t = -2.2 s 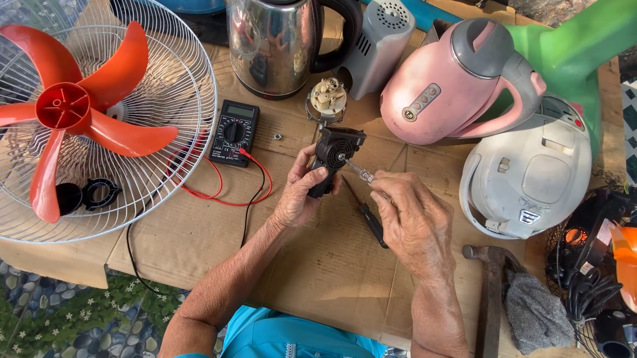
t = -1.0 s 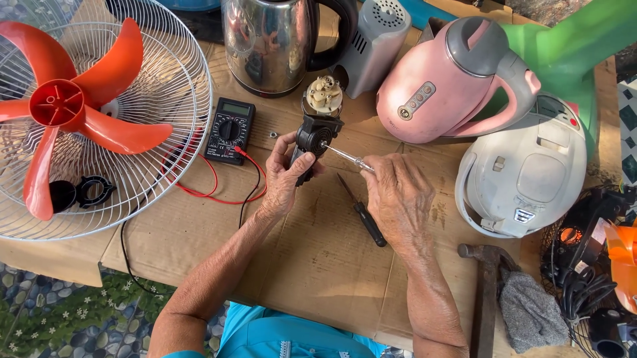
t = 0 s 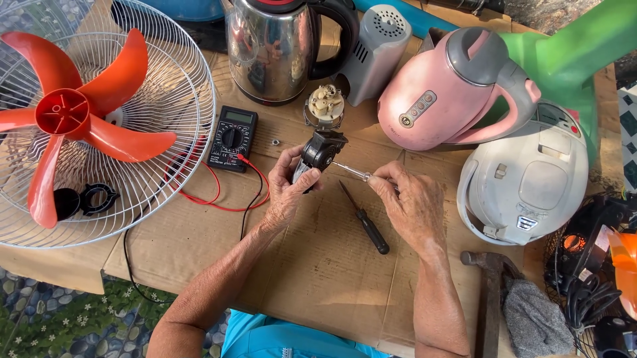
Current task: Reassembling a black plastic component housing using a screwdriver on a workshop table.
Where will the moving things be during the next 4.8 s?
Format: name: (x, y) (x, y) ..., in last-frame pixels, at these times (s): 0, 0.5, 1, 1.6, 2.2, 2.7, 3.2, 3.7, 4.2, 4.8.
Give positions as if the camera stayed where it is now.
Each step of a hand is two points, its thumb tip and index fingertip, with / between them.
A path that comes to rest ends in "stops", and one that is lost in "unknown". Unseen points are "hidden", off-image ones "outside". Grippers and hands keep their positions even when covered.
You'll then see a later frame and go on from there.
black plastic component housing: (320, 154) (313, 150) (312, 150) (312, 150) (310, 149) (303, 147) (306, 148) (315, 154) (323, 157) (328, 163)
clear-handled screwdriver: (366, 177) (365, 168) (363, 174) (363, 177) (361, 175) (357, 173) (359, 172) (367, 183) (372, 189) (379, 197)
left hand: (320, 170)/(311, 149) (314, 163)/(307, 146) (314, 166)/(303, 147) (315, 166)/(303, 144) (313, 165)/(302, 146) (308, 160)/(295, 141) (312, 162)/(299, 142) (325, 174)/(306, 144) (329, 176)/(315, 151) (336, 182)/(323, 155)
right hand: (372, 176)/(378, 183) (368, 169)/(371, 164) (362, 179)/(373, 172) (369, 186)/(373, 175) (362, 176)/(368, 177) (355, 184)/(367, 172) (359, 176)/(369, 166) (372, 183)/(367, 190) (374, 196)/(382, 185) (383, 208)/(390, 196)

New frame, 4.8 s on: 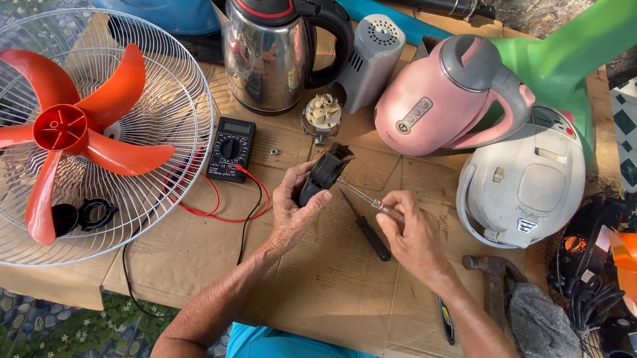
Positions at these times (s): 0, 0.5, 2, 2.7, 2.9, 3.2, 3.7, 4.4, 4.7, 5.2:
black plastic component housing: (324, 172) (320, 171) (328, 176) (327, 177) (327, 177) (327, 178) (352, 198) (346, 201) (349, 202) (335, 188)
clear-handled screwdriver: (376, 204) (371, 200) (373, 206) (376, 209) (374, 205) (373, 208) (386, 226) (382, 235) (383, 239) (380, 225)
left hand: (332, 191)/(319, 165) (329, 190)/(314, 166) (335, 193)/(324, 168) (332, 195)/(320, 168) (335, 194)/(322, 169) (334, 199)/(319, 168) (350, 223)/(341, 191) (351, 230)/(331, 193) (352, 230)/(334, 194) (338, 210)/(329, 182)
right hand: (381, 215)/(387, 203) (378, 200)/(370, 205) (374, 213)/(379, 201) (371, 221)/(376, 208) (375, 211)/(380, 202) (371, 209)/(364, 214) (374, 235)/(382, 213) (385, 243)/(370, 248) (383, 245)/(375, 247) (380, 229)/(388, 217)

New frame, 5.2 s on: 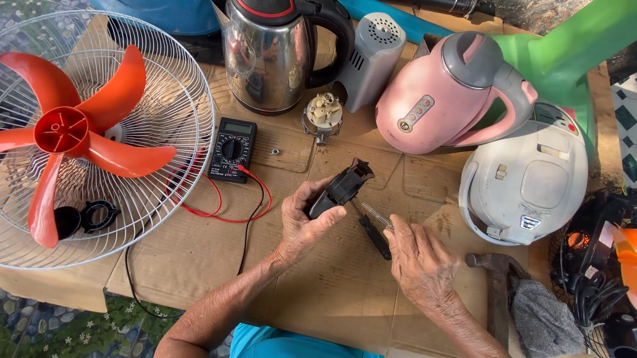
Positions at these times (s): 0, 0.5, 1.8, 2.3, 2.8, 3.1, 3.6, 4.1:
black plastic component housing: (341, 188) (339, 189) (334, 179) (332, 182) (341, 193) (350, 202) (361, 215) (363, 219)
clear-handled screwdriver: (386, 224) (379, 225) (381, 210) (379, 211) (384, 219) (391, 228) (400, 230) (401, 225)
left hand: (344, 210)/(335, 182) (346, 211)/(329, 179) (334, 198)/(327, 179) (338, 201)/(323, 183) (347, 214)/(328, 188) (354, 226)/(340, 194) (358, 248)/(348, 207) (357, 239)/(346, 209)
right hand: (387, 229)/(395, 216) (386, 226)/(370, 232) (382, 218)/(385, 203) (380, 215)/(379, 212) (389, 216)/(380, 228) (394, 223)/(381, 233) (402, 235)/(392, 220) (402, 231)/(395, 214)

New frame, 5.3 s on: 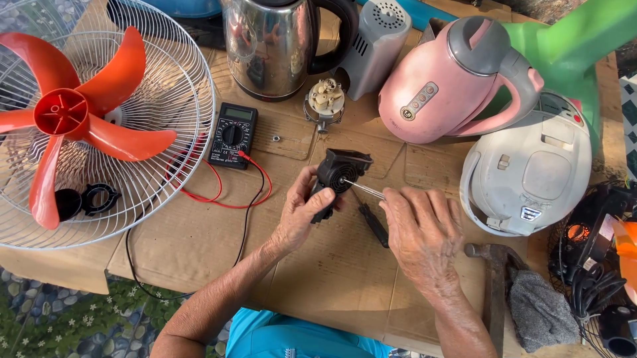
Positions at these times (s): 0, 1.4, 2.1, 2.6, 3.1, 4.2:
black plastic component housing: (336, 177) (360, 142) (392, 134) (390, 135) (410, 147) (348, 177)
clear-handled screwdriver: (382, 196) (408, 177) (447, 182) (447, 186) (446, 172) (411, 191)
left hand: (334, 190)/(331, 174) (354, 151)/(356, 133) (385, 143)/(383, 122) (396, 161)/(383, 116) (387, 171)/(397, 140) (342, 180)/(345, 165)
right hand: (383, 196)/(386, 190) (408, 181)/(413, 168) (442, 180)/(453, 169) (441, 180)/(450, 168) (429, 177)/(444, 162) (405, 194)/(405, 185)

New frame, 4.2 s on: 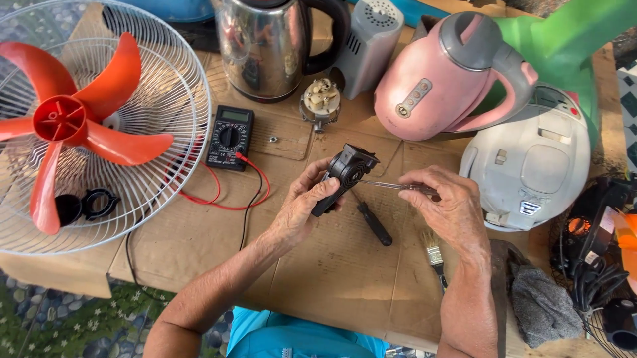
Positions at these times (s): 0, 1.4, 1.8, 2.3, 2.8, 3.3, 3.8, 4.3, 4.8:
black plastic component housing: (343, 175) (324, 173) (328, 173) (321, 169) (327, 177) (325, 177) (324, 178) (326, 178) (330, 176)
clear-handled screwdriver: (406, 187) (372, 192) (377, 194) (370, 190) (379, 196) (365, 201) (369, 198) (372, 200) (366, 207)
left hand: (337, 178)/(340, 163) (321, 182)/(319, 162) (325, 184)/(322, 163) (322, 183)/(315, 161) (312, 178)/(324, 170) (310, 177)/(317, 178) (306, 175)/(320, 180) (309, 176)/(318, 181) (317, 186)/(322, 169)
right hand: (400, 190)/(400, 181) (370, 191)/(371, 187) (379, 197)/(377, 189) (371, 193)/(369, 188) (379, 200)/(382, 190) (365, 205)/(375, 212) (366, 200)/(373, 196) (370, 201)/(377, 195) (361, 211)/(375, 207)

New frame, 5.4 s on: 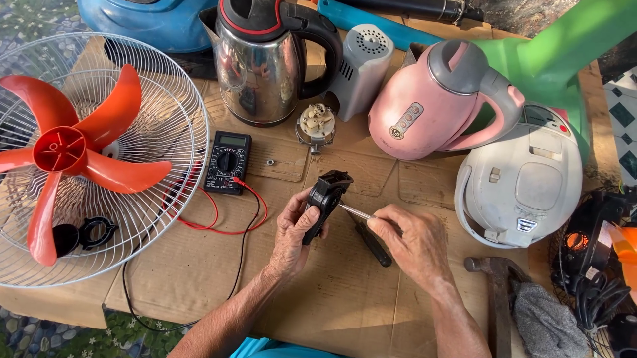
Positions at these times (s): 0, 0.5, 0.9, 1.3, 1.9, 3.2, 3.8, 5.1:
black plastic component housing: (324, 199) (324, 201) (323, 201) (324, 204) (326, 208) (349, 273) (345, 229) (323, 206)
clear-handled screwdriver: (372, 220) (374, 217) (387, 216) (398, 203) (403, 199) (407, 219) (422, 211) (376, 205)
left hand: (318, 206)/(318, 188) (320, 207)/(319, 191) (307, 199)/(323, 197) (302, 201)/(332, 210) (304, 206)/(335, 218) (316, 289)/(345, 252) (324, 238)/(346, 220) (303, 202)/(340, 211)
right hand: (373, 219)/(375, 226) (373, 213)/(373, 224) (394, 222)/(389, 224) (396, 208)/(398, 202) (403, 203)/(406, 197) (405, 224)/(408, 215) (415, 214)/(421, 202) (379, 212)/(381, 204)

